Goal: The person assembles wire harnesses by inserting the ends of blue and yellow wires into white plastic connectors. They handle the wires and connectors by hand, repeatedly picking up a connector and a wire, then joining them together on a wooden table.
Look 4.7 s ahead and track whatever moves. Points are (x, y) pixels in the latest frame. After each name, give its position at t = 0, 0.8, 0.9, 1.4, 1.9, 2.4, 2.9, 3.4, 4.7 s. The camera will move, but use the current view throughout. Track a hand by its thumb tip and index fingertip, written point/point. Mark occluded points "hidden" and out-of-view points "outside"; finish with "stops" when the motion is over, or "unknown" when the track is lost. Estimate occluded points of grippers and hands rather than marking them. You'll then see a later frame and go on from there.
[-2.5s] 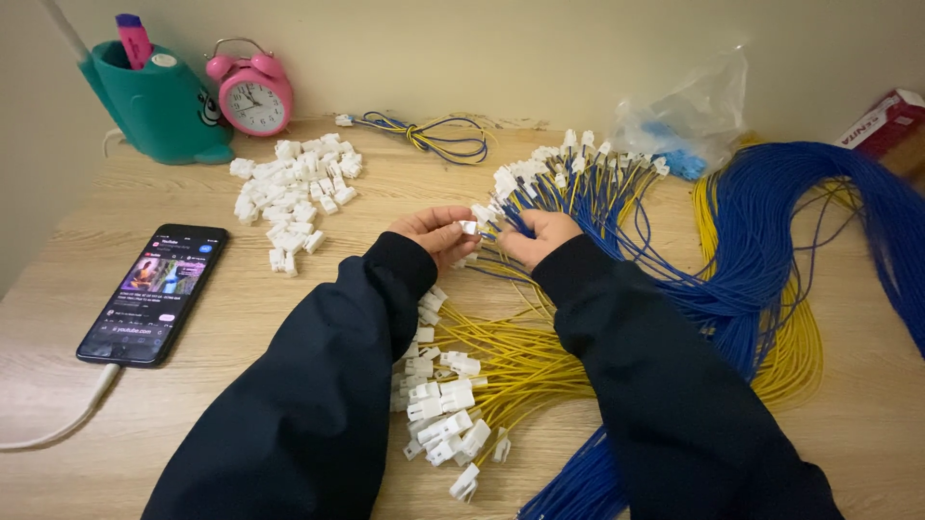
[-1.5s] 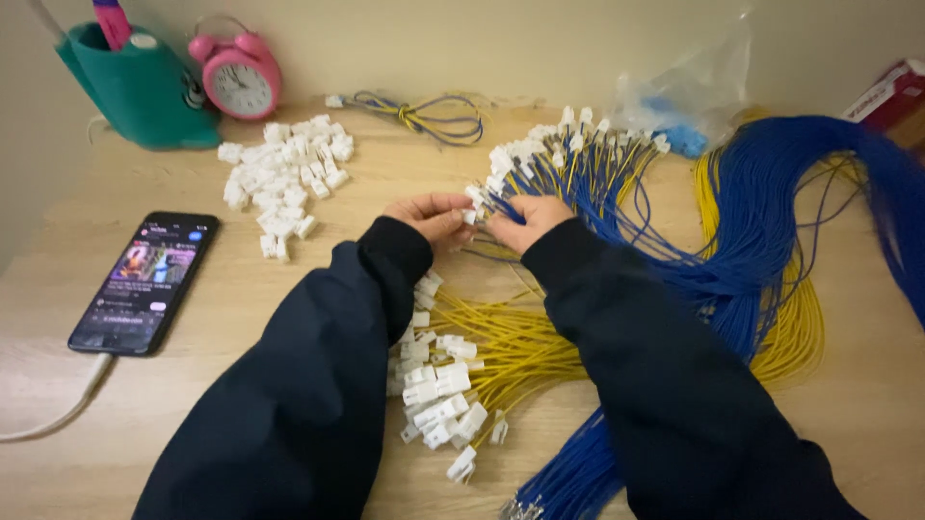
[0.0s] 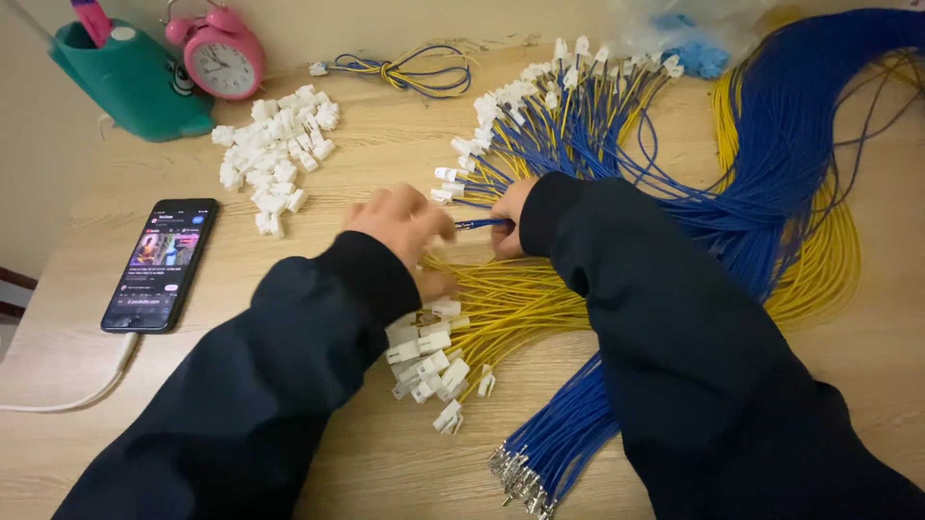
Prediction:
small bunch of blue wires: (483, 224) (481, 223) (480, 222) (471, 219) (481, 206) (483, 199) (483, 204) (484, 203) (509, 174)
white connector with yellow wire: hidden hidden hidden (405, 244) (404, 228) (411, 207) (413, 209) hidden (426, 163)
left hand: (451, 287)/(441, 237) (459, 283)/(449, 268) (459, 284)/(447, 265) (436, 285)/(424, 287) (418, 256)/(423, 234) (413, 271)/(403, 266) (430, 259)/(427, 240) (430, 262)/(425, 256) (437, 219)/(426, 194)
right hand: (498, 257)/(503, 246) (498, 261)/(492, 247) (497, 258)/(492, 247) (489, 255)/(492, 243) (494, 241)/(501, 232) (487, 224)/(505, 219) (492, 232)/(504, 221) (491, 233)/(494, 222) (503, 201)/(509, 192)

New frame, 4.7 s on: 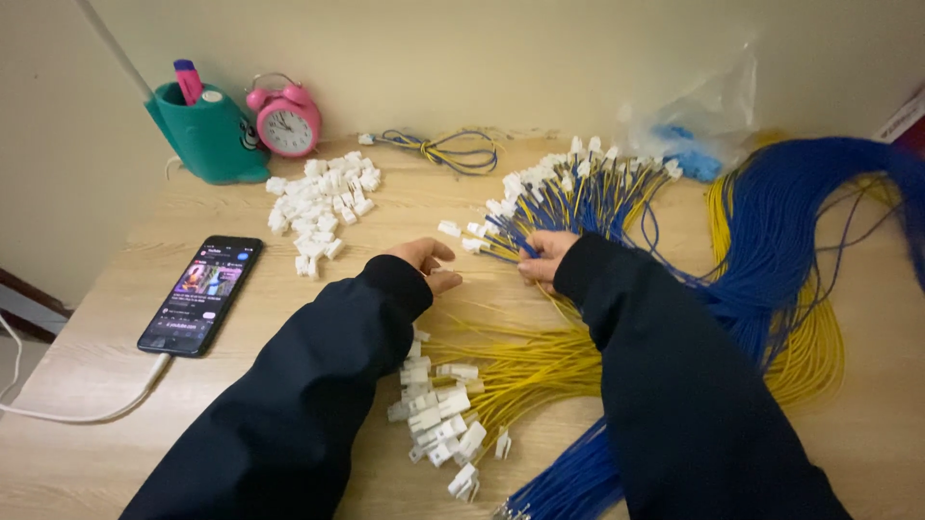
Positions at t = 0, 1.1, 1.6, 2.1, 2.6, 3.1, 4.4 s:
small bunch of blue wires: (523, 246) (513, 230) (494, 267) (495, 248) (504, 236) (515, 231) (521, 234)
white connector with yellow wire: (449, 228) (481, 227) (460, 236) (470, 240) (481, 229) (471, 241) (474, 237)
left hand: (456, 279)/(448, 256) (473, 234)/(478, 219) (447, 204)/(479, 214) (465, 212)/(478, 216) (478, 231)/(478, 235) (468, 226)/(480, 221) (468, 239)/(474, 225)
right hand: (516, 268)/(522, 261) (511, 247)/(518, 249) (501, 279)/(511, 283) (492, 256)/(501, 262) (498, 243)/(508, 253) (509, 242)/(520, 242) (512, 248)/(518, 249)

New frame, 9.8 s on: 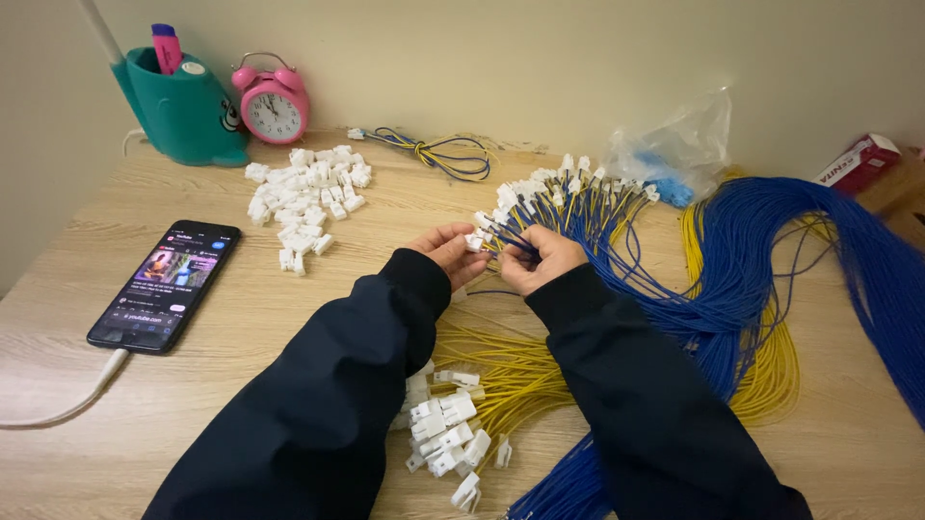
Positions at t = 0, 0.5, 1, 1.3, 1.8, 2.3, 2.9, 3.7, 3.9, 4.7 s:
small bunch of blue wires: (519, 243) (516, 244) (506, 235) (507, 229) (495, 245) (504, 241) (495, 253) (516, 229) (514, 232) (501, 258)
left hand: (465, 239)/(470, 230) (471, 244)/(475, 235) (470, 246)/(472, 236) (471, 240)/(469, 223) (481, 236)/(478, 232) (477, 243)/(477, 235) (425, 301)/(425, 280) (439, 243)/(443, 232) (444, 236)/(450, 224) (450, 239)/(449, 224)
right hand: (500, 256)/(509, 252) (500, 257)/(509, 252) (507, 243)/(509, 250) (508, 240)/(508, 238) (500, 252)/(500, 249) (500, 253)/(506, 256) (491, 267)/(497, 268) (513, 237)/(515, 234) (505, 238)/(512, 236) (490, 266)/(492, 260)

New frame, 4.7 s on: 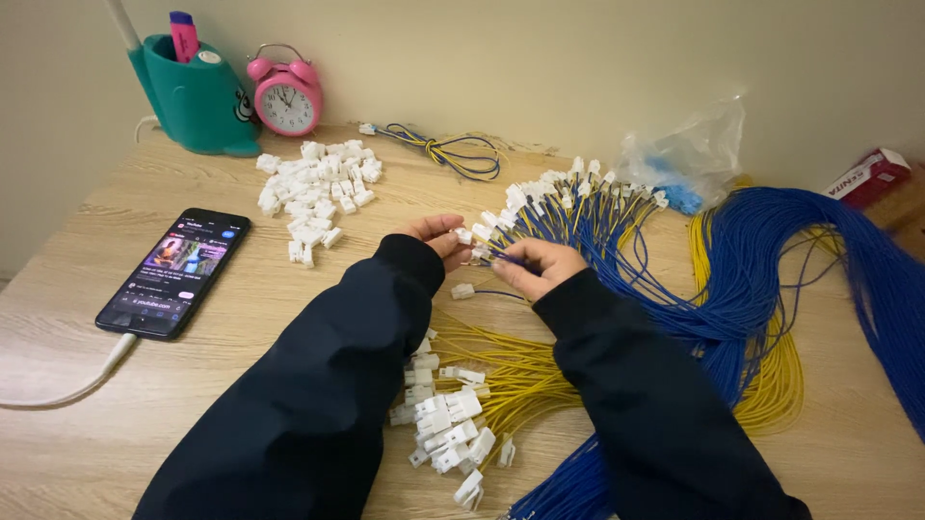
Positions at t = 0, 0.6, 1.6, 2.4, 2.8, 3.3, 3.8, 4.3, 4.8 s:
white connector with yellow wire: (464, 235) (467, 237) (483, 248) (484, 237) (489, 245) (488, 249) (484, 265) stops
left hand: (457, 238)/(457, 223) (462, 240)/(464, 224) (474, 252)/(480, 236) (481, 243)/(477, 222) (488, 236)/(482, 233) (482, 245)/(478, 234) (425, 302)/(425, 277) (422, 315)/(428, 299) (426, 297)/(441, 284)
right hand: (498, 266)/(500, 260) (510, 253)/(515, 248) (503, 259)/(509, 257) (507, 249)/(509, 246) (505, 254)/(506, 243) (502, 256)/(508, 258) (498, 259)/(501, 261) (495, 263)/(500, 268) (495, 263)/(499, 270)

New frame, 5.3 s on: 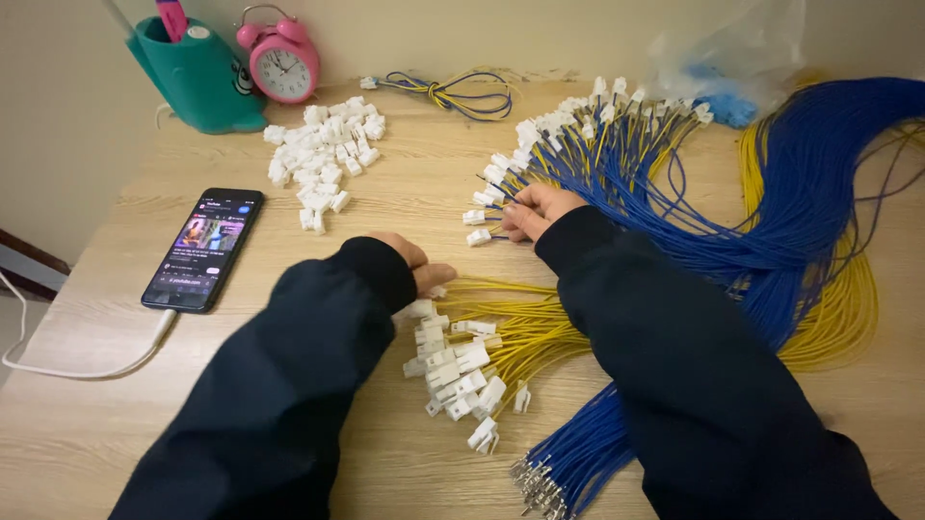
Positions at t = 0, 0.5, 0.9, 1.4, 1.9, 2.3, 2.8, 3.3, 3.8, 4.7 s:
small bunch of blue wires: (507, 196) (507, 199) (532, 170) (533, 157) (506, 174) (511, 176) (507, 186) (512, 180) (514, 181) (504, 184)
white connector with yellow wire: hidden hidden (452, 207) (450, 177) (458, 176) (457, 177) (459, 177) (461, 178) (462, 180) (473, 185)
left hand: (450, 266)/(425, 281) (447, 278)/(446, 267) (470, 213)/(464, 207) (446, 172)/(450, 158) (451, 179)/(456, 163) (453, 181)/(458, 164) (456, 180)/(462, 166) (456, 181)/(462, 166) (458, 183)/(465, 168) (466, 187)/(475, 173)
right hand: (503, 209)/(509, 214) (504, 207)/(508, 213) (529, 179)/(530, 186) (539, 163)/(545, 162) (505, 179)/(507, 178) (501, 183)/(504, 180) (500, 195)/(501, 186) (504, 191)/(504, 183) (503, 192)/(506, 182) (496, 190)/(498, 183)

